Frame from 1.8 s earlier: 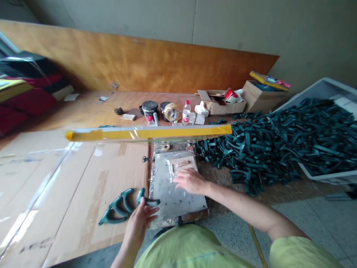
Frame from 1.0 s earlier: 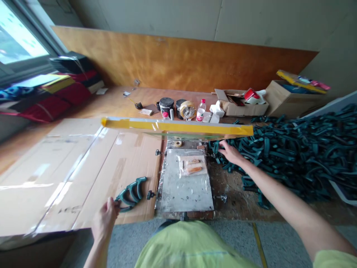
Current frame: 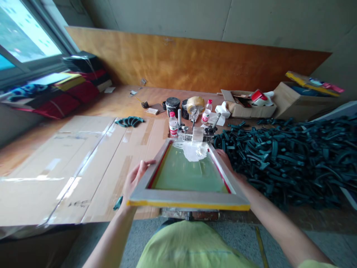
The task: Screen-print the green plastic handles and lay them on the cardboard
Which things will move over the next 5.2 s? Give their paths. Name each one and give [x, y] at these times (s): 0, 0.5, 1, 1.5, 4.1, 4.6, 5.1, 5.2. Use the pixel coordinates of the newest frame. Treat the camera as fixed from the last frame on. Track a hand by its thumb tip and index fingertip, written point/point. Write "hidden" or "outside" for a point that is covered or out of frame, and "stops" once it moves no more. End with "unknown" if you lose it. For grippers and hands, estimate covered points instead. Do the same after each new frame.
screen-printing frame with yellow tape: [189, 171] [186, 180] [186, 180] [187, 182] [200, 135] stops
small ink squeegee: [197, 135] [194, 151] [192, 163] [195, 138] hidden [197, 130] stops
nested bunch of green plastic handles: [140, 190] [140, 190] [140, 190] hidden [128, 172] [123, 131] stops
green plastic handle: [118, 203] [118, 203] [118, 203] [118, 203] [116, 177] [113, 131] stops
green plastic handle: hidden hidden hidden hidden [107, 183] [106, 133] stops
left hand: [145, 162]/[154, 162] [161, 182]/[160, 176] [161, 182]/[161, 177] [153, 172]/[157, 168] [138, 175]/[130, 177] [132, 135]/[126, 135] [137, 155]/[130, 151] [137, 161]/[132, 157]

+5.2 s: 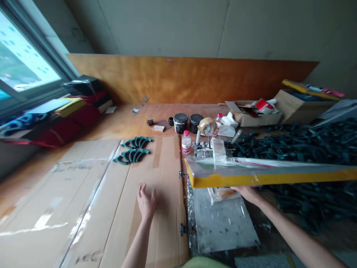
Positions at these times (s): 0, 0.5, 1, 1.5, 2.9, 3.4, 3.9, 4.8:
screen-printing frame with yellow tape: [262, 171] [262, 171] [240, 204] [216, 208] [224, 154] [205, 149] [205, 149] [227, 201]
small ink squeegee: [219, 149] [219, 149] [219, 149] [216, 169] hidden hidden hidden [214, 153]
green plastic handle: hidden [221, 188] hidden hidden [222, 187] [185, 214] [172, 221] [173, 222]
left hand: [152, 189]/[146, 184] [172, 194]/[165, 189] [186, 193]/[189, 192] [191, 211]/[183, 199] [182, 167]/[190, 167] [186, 210]/[190, 227] [173, 217]/[169, 229] [182, 196]/[187, 191]
right hand: [231, 183]/[226, 180] [221, 192]/[215, 185] unknown

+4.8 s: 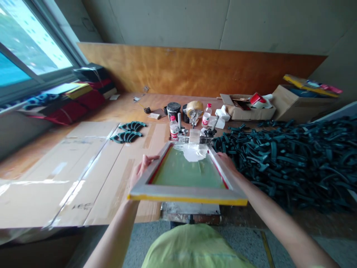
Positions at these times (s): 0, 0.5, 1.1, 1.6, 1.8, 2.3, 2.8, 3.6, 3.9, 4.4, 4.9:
screen-printing frame with yellow tape: [189, 170] [188, 182] [188, 182] [191, 145] [192, 131] [179, 131] [179, 131] [189, 171] [187, 181] stops
small ink squeegee: [195, 137] [194, 158] [196, 166] [195, 137] [195, 137] [195, 137] [195, 137] [195, 137] [194, 147] [194, 161] [195, 144]
green plastic handle: hidden hidden hidden [197, 167] [197, 167] [173, 186] [141, 192] stops
left hand: [148, 157]/[158, 159] [163, 180]/[163, 174] [163, 179]/[162, 174] unknown
right hand: [213, 159]/[208, 156] [198, 160]/[196, 161] [198, 166]/[194, 166] [211, 147]/[212, 142] [204, 162]/[209, 148] [188, 189]/[186, 187] [236, 163]/[232, 159] unknown

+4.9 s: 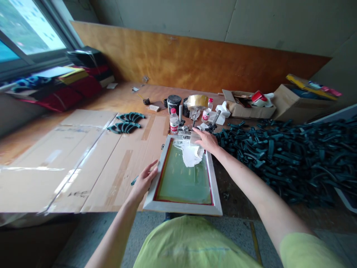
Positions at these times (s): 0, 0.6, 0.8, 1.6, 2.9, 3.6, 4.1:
screen-printing frame with yellow tape: [185, 175] [191, 122] [191, 122] [191, 122] [191, 122] [191, 122] [195, 136]
small ink squeegee: [195, 138] hidden hidden hidden [193, 157] [195, 154] [197, 126]
green plastic handle: hidden [194, 159] [176, 174] [139, 188] [134, 188] stops
green plastic handle: hidden hidden hidden [214, 148] hidden hidden [195, 160]
left hand: [157, 168]/[158, 162] [167, 145]/[172, 149] [177, 172]/[181, 177] [141, 171]/[138, 179] [161, 173]/[160, 167] [161, 172]/[159, 167] [150, 127]/[159, 131]
right hand: [197, 141]/[195, 129] [196, 164]/[196, 162] [184, 178]/[184, 176] [217, 153]/[215, 147] [199, 157]/[196, 157] [196, 158]/[193, 154] [208, 148]/[212, 138]

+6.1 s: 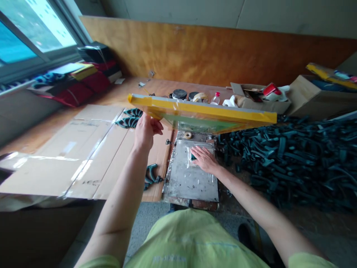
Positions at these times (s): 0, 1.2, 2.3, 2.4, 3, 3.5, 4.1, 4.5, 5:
screen-printing frame with yellow tape: [200, 117] [211, 118] stops
small ink squeegee: hidden [198, 152] hidden hidden hidden hidden hidden hidden [202, 122]
green plastic handle: [153, 173] [153, 173] [153, 173] [153, 173] [153, 173] [153, 173] [153, 172] [146, 163] [135, 132]
green plastic handle: [149, 179] [149, 179] [149, 179] [149, 179] [149, 179] [149, 179] [145, 176] [139, 165] [130, 132]
green plastic handle: [147, 183] [147, 183] [147, 183] [147, 183] [147, 183] [147, 183] [138, 179] [132, 168] [124, 132]
green plastic handle: [145, 188] [145, 188] [145, 188] [145, 188] [145, 188] [145, 188] [130, 186] [123, 171] [117, 132]
green plastic handle: [195, 156] hidden [198, 155] [195, 152] [128, 202] [127, 194] [125, 194] [119, 177] [111, 136]
green plastic handle: hidden hidden hidden hidden [224, 150] [228, 149] [196, 155] [196, 156] [198, 158]
left hand: [145, 109]/[159, 118] [166, 166]/[165, 161] [158, 126]/[165, 128] [177, 149]/[180, 153] [127, 197]/[137, 197] [130, 189]/[136, 200] [156, 175]/[144, 179] [149, 171]/[140, 171] [135, 139]/[129, 137]
right hand: [193, 163]/[190, 153] [202, 154]/[200, 155] [203, 158]/[203, 155] [198, 160]/[198, 158] [223, 154]/[228, 148] [225, 150]/[229, 148] [200, 159]/[195, 157] [201, 159]/[195, 157] [204, 160]/[199, 158]

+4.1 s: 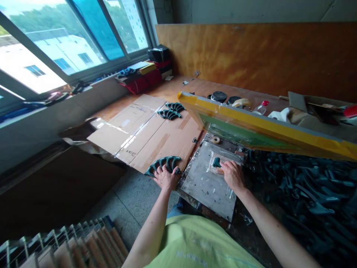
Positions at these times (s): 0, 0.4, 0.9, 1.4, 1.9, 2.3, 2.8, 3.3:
screen-printing frame with yellow tape: [254, 128] [254, 128] [254, 128] [254, 128] [221, 160] [209, 174] stops
small ink squeegee: hidden hidden [237, 131] [237, 131] [237, 131] [229, 145] [224, 168] [227, 154]
green plastic handle: [176, 163] [173, 154] [171, 124] stops
green plastic handle: [169, 164] [167, 154] [167, 124] stops
green plastic handle: [163, 165] [162, 154] [163, 122] stops
green plastic handle: [156, 167] [155, 155] [158, 122] stops
green plastic handle: [150, 172] [149, 157] [153, 122] stops
left hand: [177, 167]/[166, 166] [172, 161]/[165, 158] [168, 129]/[164, 126] [176, 132]/[174, 129] [183, 129]/[190, 136] [187, 165]/[186, 156] stops
right hand: [223, 168]/[218, 165] [224, 169]/[218, 164] [226, 171]/[221, 167] [214, 170]/[214, 157] [250, 166]/[247, 160] [230, 151]/[229, 144] [228, 169]/[224, 170] [226, 158]/[223, 154]

